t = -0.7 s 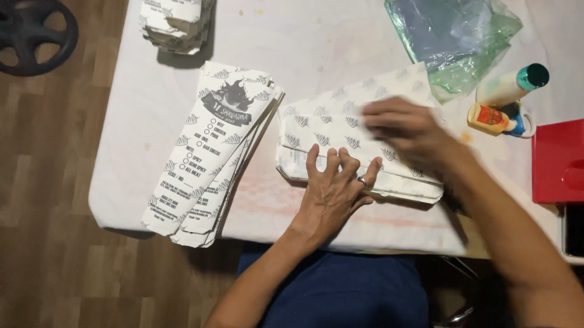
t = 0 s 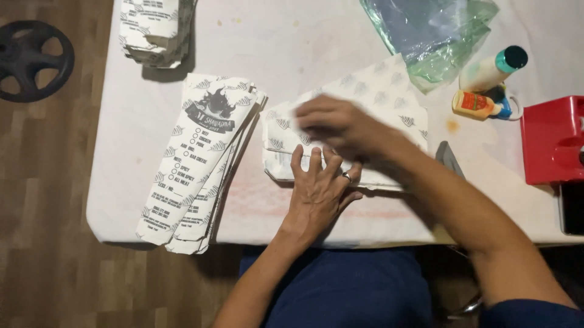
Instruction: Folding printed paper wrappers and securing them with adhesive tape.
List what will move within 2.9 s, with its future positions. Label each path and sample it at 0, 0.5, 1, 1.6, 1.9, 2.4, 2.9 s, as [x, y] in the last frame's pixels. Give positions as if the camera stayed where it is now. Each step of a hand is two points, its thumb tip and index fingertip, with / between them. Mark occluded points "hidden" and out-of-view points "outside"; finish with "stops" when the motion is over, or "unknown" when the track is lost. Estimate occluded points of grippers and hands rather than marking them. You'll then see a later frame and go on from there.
folded printed paper wrapper: [336, 148] [349, 147] [321, 125] [207, 149] [213, 151] [243, 139] [241, 158]
small round jar with red top: hidden hidden [446, 126] [458, 128] stops
left hand: [364, 196]/[357, 165] [333, 165]/[358, 150] [314, 128]/[331, 101] [231, 187]/[182, 167] [230, 192]/[191, 159] [250, 163]/[244, 144] [202, 159]/[198, 142]
right hand: [303, 133]/[298, 127] [442, 129]/[441, 119] [445, 130]/[449, 112] [402, 163]/[404, 155] [386, 184]/[392, 177] [385, 183]/[387, 177] [385, 182]/[391, 175]

